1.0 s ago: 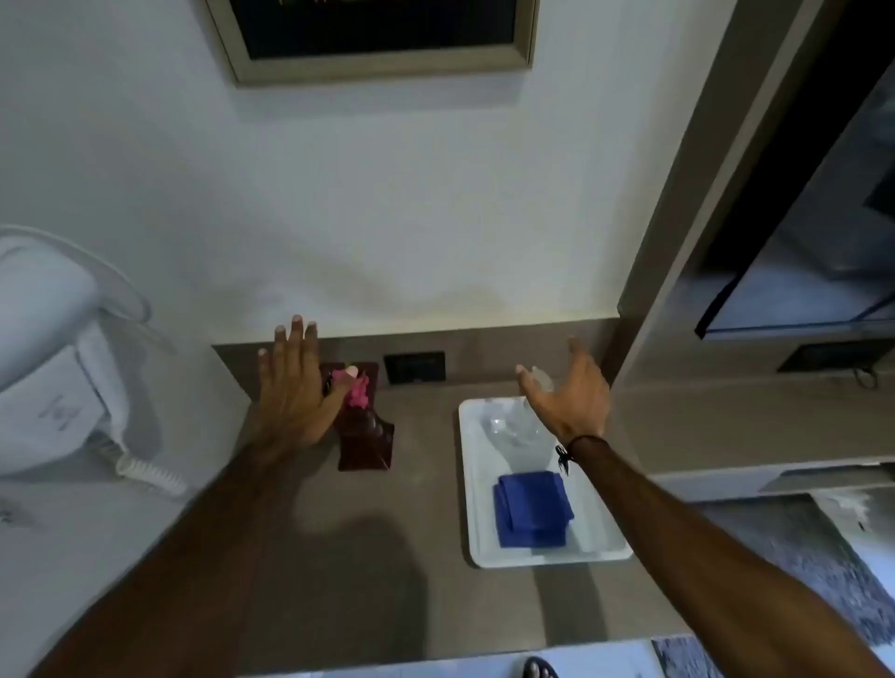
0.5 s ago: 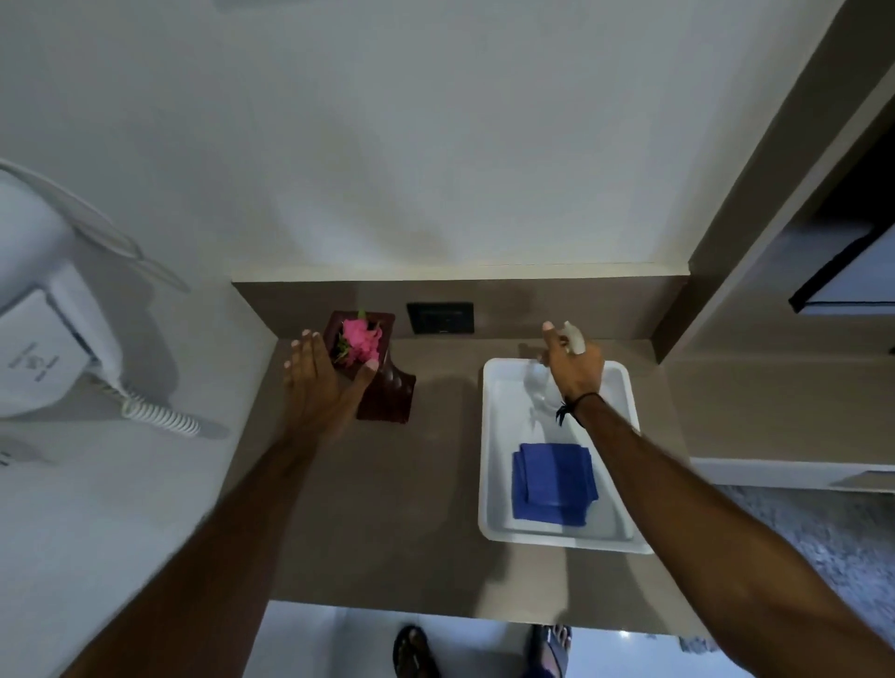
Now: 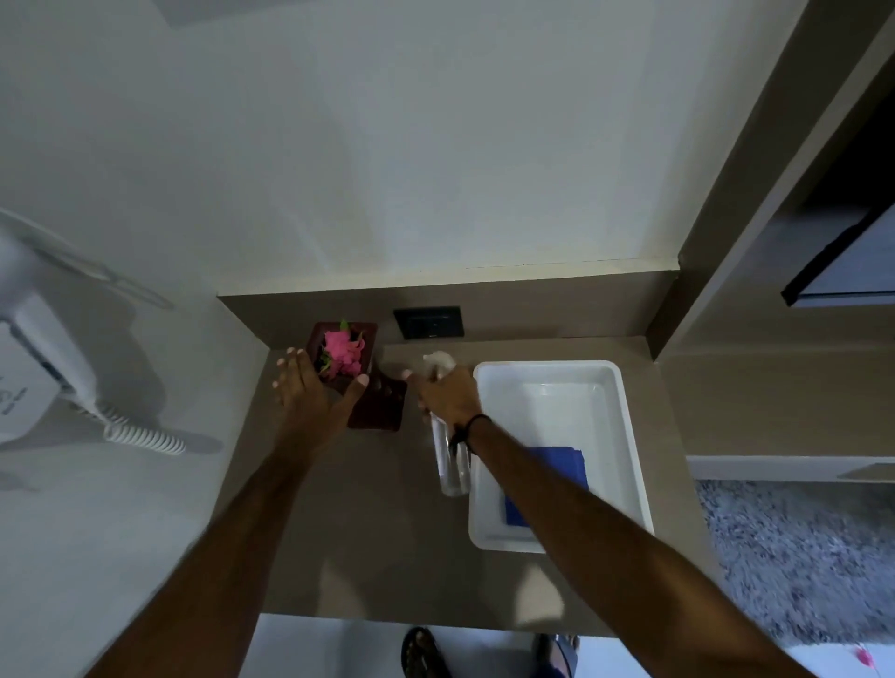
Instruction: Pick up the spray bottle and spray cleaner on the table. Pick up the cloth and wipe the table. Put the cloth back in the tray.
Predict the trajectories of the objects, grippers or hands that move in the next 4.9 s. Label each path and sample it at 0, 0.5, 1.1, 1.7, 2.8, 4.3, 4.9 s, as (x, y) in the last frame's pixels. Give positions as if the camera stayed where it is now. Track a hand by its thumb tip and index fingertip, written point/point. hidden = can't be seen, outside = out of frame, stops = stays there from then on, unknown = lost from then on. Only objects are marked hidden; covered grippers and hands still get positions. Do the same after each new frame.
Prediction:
clear spray bottle: (447, 433) (521, 370) (561, 388) stops
folded blue cloth: (550, 478) (550, 478) (550, 478) (536, 473) (386, 372) (387, 372) (530, 463)
left hand: (363, 379)/(298, 350) (362, 379)/(295, 352) (364, 379)/(295, 352) (361, 378)/(296, 357) (360, 374)/(300, 349) (361, 373)/(299, 354) (519, 466)/(506, 437)
right hand: (406, 376)/(420, 389) (482, 332)/(493, 329) (530, 397)/(572, 371) (529, 473)/(543, 459) (380, 398)/(378, 377) (396, 383)/(392, 366) (545, 458)/(559, 473)

